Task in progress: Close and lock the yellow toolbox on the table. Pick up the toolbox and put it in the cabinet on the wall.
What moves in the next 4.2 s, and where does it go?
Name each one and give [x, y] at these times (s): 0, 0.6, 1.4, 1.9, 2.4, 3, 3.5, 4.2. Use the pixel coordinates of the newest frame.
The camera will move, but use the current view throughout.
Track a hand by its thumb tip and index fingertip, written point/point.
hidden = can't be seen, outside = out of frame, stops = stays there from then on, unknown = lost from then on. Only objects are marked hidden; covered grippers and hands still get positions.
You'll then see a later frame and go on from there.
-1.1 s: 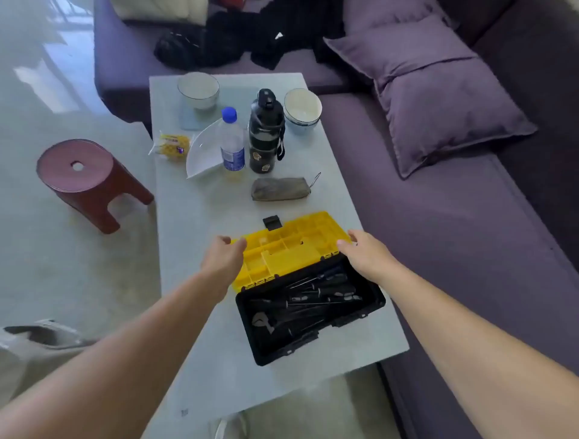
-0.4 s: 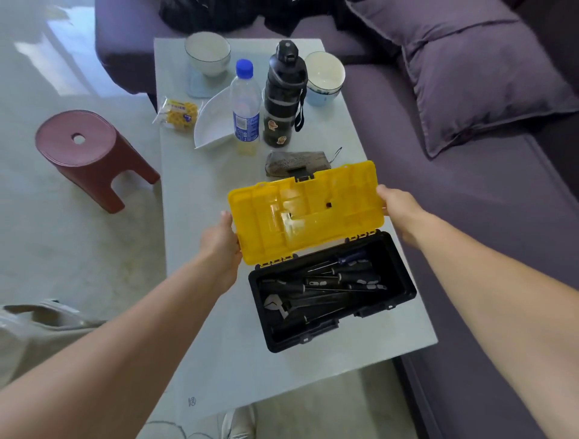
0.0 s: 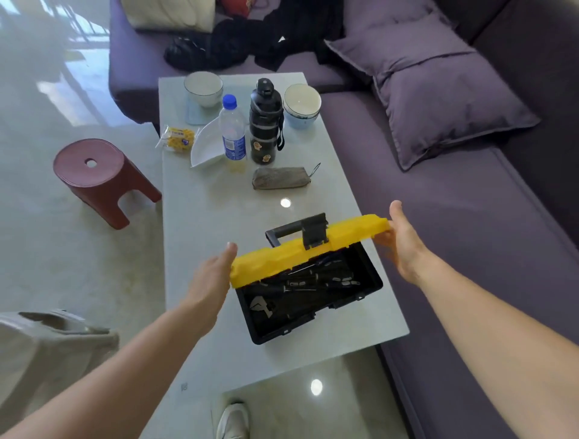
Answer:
yellow and black toolbox: [308, 276] [307, 279] [304, 286] [304, 286] [322, 296] hidden hidden hidden
left hand: [231, 242]/[232, 259] [298, 308]/[258, 276] [328, 310]/[299, 248] [317, 264]/[305, 247] [369, 289]/[359, 292] unknown
right hand: [391, 202]/[361, 222] [351, 293]/[385, 263] [321, 306]/[323, 313] [323, 307]/[321, 308] [349, 317]/[343, 315] unknown

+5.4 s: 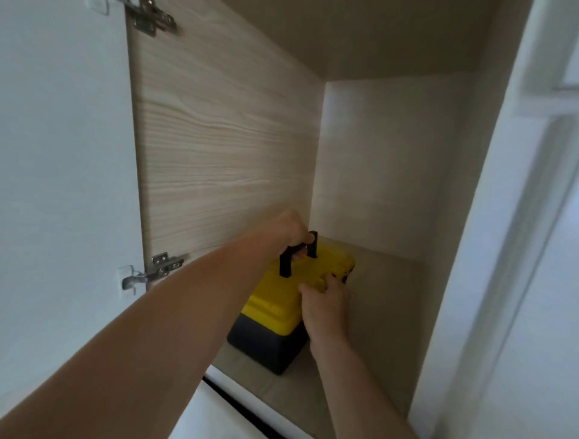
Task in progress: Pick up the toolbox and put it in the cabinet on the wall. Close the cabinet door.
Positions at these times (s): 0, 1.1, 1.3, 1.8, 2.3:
white cabinet door: [59, 181] [59, 181] [59, 181] outside outside
left hand: [310, 241]/[304, 249] outside/[4, 337] outside outside unknown
right hand: [301, 282]/[322, 267] [211, 301]/[229, 268] [4, 421]/[24, 353] outside unknown

